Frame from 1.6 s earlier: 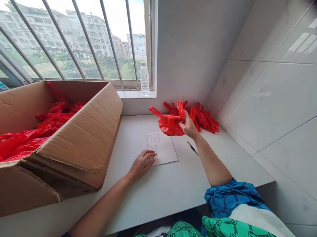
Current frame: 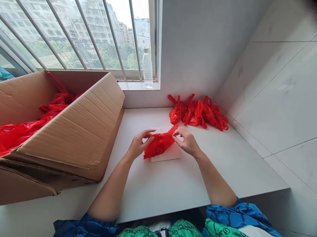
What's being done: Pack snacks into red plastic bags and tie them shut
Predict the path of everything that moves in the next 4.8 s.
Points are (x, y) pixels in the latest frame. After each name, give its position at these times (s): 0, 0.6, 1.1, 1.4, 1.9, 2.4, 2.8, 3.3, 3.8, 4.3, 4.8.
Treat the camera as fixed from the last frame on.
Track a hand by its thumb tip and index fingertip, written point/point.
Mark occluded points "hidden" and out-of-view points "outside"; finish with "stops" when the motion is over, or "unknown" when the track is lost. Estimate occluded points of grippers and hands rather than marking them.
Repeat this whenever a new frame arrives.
red plastic bag of snacks: (158, 144) (159, 147) (160, 146) (161, 142) (163, 140) (161, 150) (164, 146) (163, 151) stops
left hand: (154, 137)/(156, 133) (157, 139)/(159, 139) (158, 142)/(159, 138) (149, 133)/(148, 134) (139, 131)/(141, 132) (142, 148)/(145, 155) (168, 156)/(160, 162) (155, 163)/(151, 152) (160, 146)/(159, 145) (152, 137)/(153, 143) (157, 143)/(157, 142)
right hand: (173, 137)/(173, 137) (167, 139)/(166, 140) (167, 141)/(169, 140) (176, 133)/(177, 135) (192, 125)/(193, 124) (171, 150)/(175, 152) (168, 163)/(169, 147) (177, 161)/(178, 152) (169, 145)/(168, 143) (167, 143)/(165, 141) (167, 150)/(170, 148)

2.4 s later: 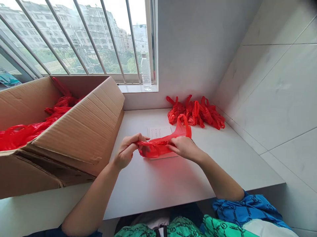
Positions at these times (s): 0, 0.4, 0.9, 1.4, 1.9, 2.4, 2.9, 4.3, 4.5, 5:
red snack packet with round label: hidden hidden hidden hidden hidden hidden hidden (171, 135) (172, 134) (169, 141)
left hand: (140, 144)/(142, 150) (165, 152)/(158, 159) (154, 160)/(150, 150) (158, 145)/(158, 143) (151, 136)/(152, 141) (155, 142)/(156, 141) (158, 148)/(156, 148) (155, 139)/(156, 139) (151, 139)/(151, 140) (149, 141)/(151, 144)
right hand: (168, 147)/(172, 148) (165, 159)/(167, 144) (175, 158)/(176, 149) (167, 143)/(166, 141) (165, 142)/(163, 140) (165, 148)/(168, 146) (170, 155)/(171, 152) (170, 134)/(172, 135) (170, 134)/(174, 134) (169, 137)/(167, 136)

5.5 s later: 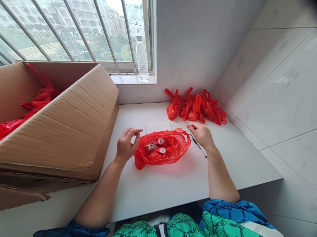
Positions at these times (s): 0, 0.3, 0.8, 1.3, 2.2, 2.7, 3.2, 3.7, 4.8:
red plastic bag of snacks: (161, 148) (163, 149) (160, 150) (159, 148) (154, 147) (153, 143) (153, 145) (151, 146) (155, 149)
left hand: (139, 136)/(142, 133) (140, 151)/(135, 149) (144, 163)/(139, 166) (131, 153)/(131, 152) (143, 114)/(160, 118) (152, 123)/(150, 117) (154, 125)/(158, 118) (131, 120)/(128, 116) (155, 147)/(151, 133)
right hand: (188, 126)/(189, 131) (184, 136)/(187, 138) (181, 135)/(184, 138) (188, 128)/(189, 130) (150, 131)/(148, 120) (162, 114)/(153, 114) (153, 130)/(157, 128) (174, 153)/(173, 153) (155, 152)/(154, 134)

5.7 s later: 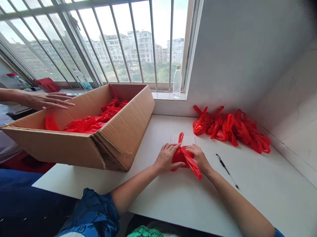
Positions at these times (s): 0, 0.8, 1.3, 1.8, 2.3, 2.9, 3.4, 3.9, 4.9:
red plastic bag of snacks: (181, 157) (169, 156) (217, 180) (212, 179) stops
black and clear pen: (227, 170) (223, 155) (245, 147) (195, 153) (191, 149) (192, 138) (191, 138) (191, 138) (184, 142)
left hand: (183, 162)/(181, 144) (179, 150)/(177, 152) (215, 175)/(212, 155) (188, 154)/(186, 155) (182, 156)/(177, 165) (172, 145)/(170, 154) (172, 145)/(171, 155) (173, 145)/(171, 154) (175, 149)/(178, 150)
right hand: (181, 158)/(179, 153) (224, 156)/(225, 158) (245, 152)/(242, 148) (203, 154)/(199, 152) (187, 147)/(190, 158) (184, 140)/(185, 143) (183, 141)/(184, 144) (184, 141)/(184, 144) (183, 142)/(176, 141)

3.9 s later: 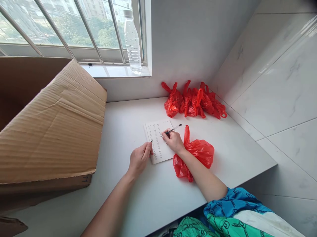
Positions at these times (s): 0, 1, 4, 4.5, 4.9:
black and clear pen: (172, 130) (170, 143) (209, 136) (226, 144) (226, 144)
left hand: (151, 143)/(151, 155) (156, 149)/(158, 147) unknown
right hand: (162, 133)/(163, 136) (163, 137)/(154, 137) (206, 132)/(202, 132) (194, 112)/(191, 112) (169, 108)/(172, 102)

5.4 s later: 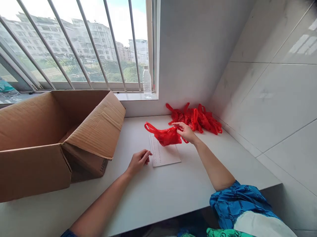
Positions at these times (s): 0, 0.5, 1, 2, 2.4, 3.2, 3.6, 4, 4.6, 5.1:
red plastic bag of snacks: (166, 136) (163, 151) (163, 151) (164, 148) (162, 150) (167, 147) (166, 144) (166, 149) stops
left hand: (150, 152)/(151, 157) (158, 145)/(158, 142) (151, 144)/(151, 144) (158, 148)/(157, 142) (154, 146)/(153, 149) (150, 143)/(151, 140) (143, 139)/(142, 130) (158, 148)/(162, 151) (160, 164)/(158, 164) (160, 160)/(158, 141)
right hand: (178, 131)/(172, 124) (172, 148)/(176, 149) (172, 148)/(174, 148) (169, 149)/(170, 144) (174, 146)/(173, 147) (184, 139)/(178, 136) (192, 135)/(194, 126) (172, 146)/(173, 150) (183, 140)/(182, 136) (172, 155)/(171, 139)

